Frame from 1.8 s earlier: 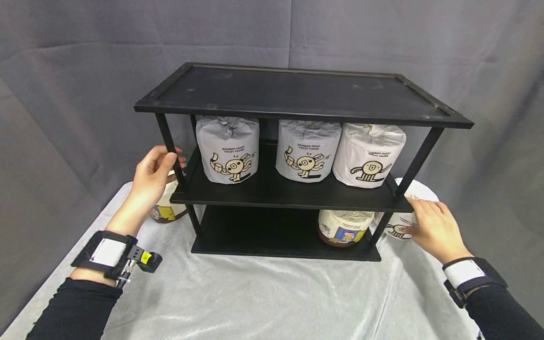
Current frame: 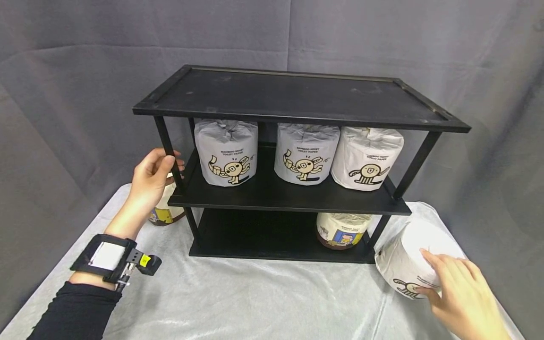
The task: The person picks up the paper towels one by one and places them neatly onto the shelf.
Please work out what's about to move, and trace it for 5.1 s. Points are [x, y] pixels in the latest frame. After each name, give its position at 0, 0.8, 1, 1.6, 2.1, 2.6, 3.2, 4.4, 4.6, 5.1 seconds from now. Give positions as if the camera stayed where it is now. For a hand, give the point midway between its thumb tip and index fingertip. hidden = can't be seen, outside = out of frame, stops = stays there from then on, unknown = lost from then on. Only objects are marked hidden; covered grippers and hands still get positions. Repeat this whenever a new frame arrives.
white wrapped paper roll with striped cartoon: [416, 259] [368, 271] [356, 273] [327, 265] [314, 254] [303, 245] [293, 239] [290, 231] [290, 229] [290, 224]
right hand: [415, 262] [376, 278] [360, 280] [336, 272] [318, 261] [307, 251] [296, 241] [291, 233] [291, 230] [291, 224]

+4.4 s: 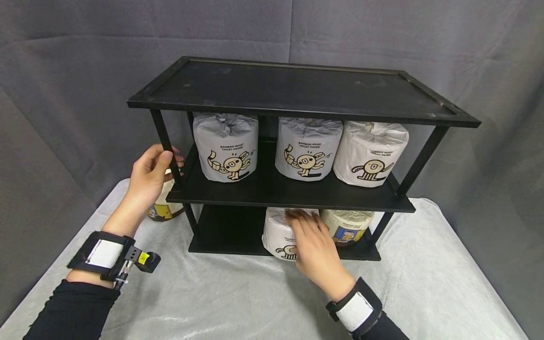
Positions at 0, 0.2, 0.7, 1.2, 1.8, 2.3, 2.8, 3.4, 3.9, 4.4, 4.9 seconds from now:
white wrapped paper roll with striped cartoon: [291, 229] [291, 227] [291, 221] stops
right hand: [292, 230] [292, 227] [292, 221] [292, 217] [293, 214] [296, 218] [302, 226] [335, 221] [375, 211] [418, 205] [419, 206]

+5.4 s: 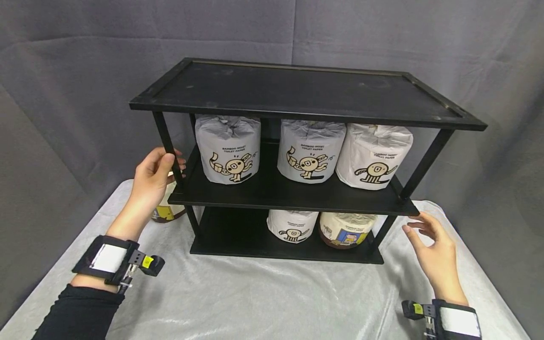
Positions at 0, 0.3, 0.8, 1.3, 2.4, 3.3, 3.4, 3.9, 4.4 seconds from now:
left hand: [185, 156] [185, 155] [186, 158] [185, 161] [174, 194] stops
right hand: [402, 216] [390, 219] [381, 219] [381, 223] stops

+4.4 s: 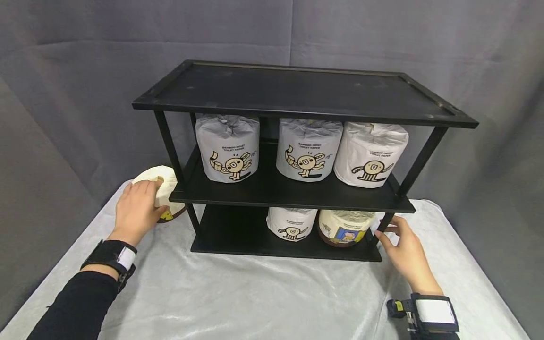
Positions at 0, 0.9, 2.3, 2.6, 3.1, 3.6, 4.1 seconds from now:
cream wrapped paper roll with yellow and brown label: [161, 194] [153, 207] [158, 240] [168, 245] [190, 247] [209, 240] [222, 238]
left hand: [172, 194] [166, 210] [171, 246] [180, 252] [199, 255] [218, 245] [232, 240]

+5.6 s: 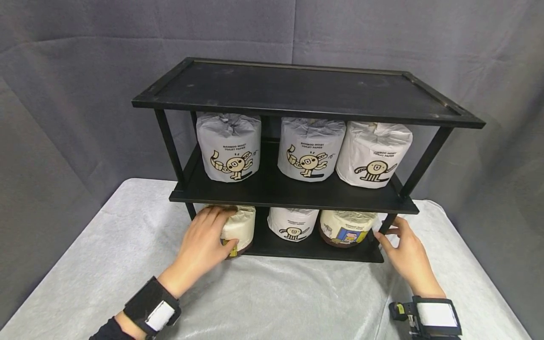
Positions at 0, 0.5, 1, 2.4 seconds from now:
cream wrapped paper roll with yellow and brown label: [229, 228] [229, 223] [230, 218] [233, 211]
left hand: [239, 223] [240, 217] [240, 210] [245, 206]

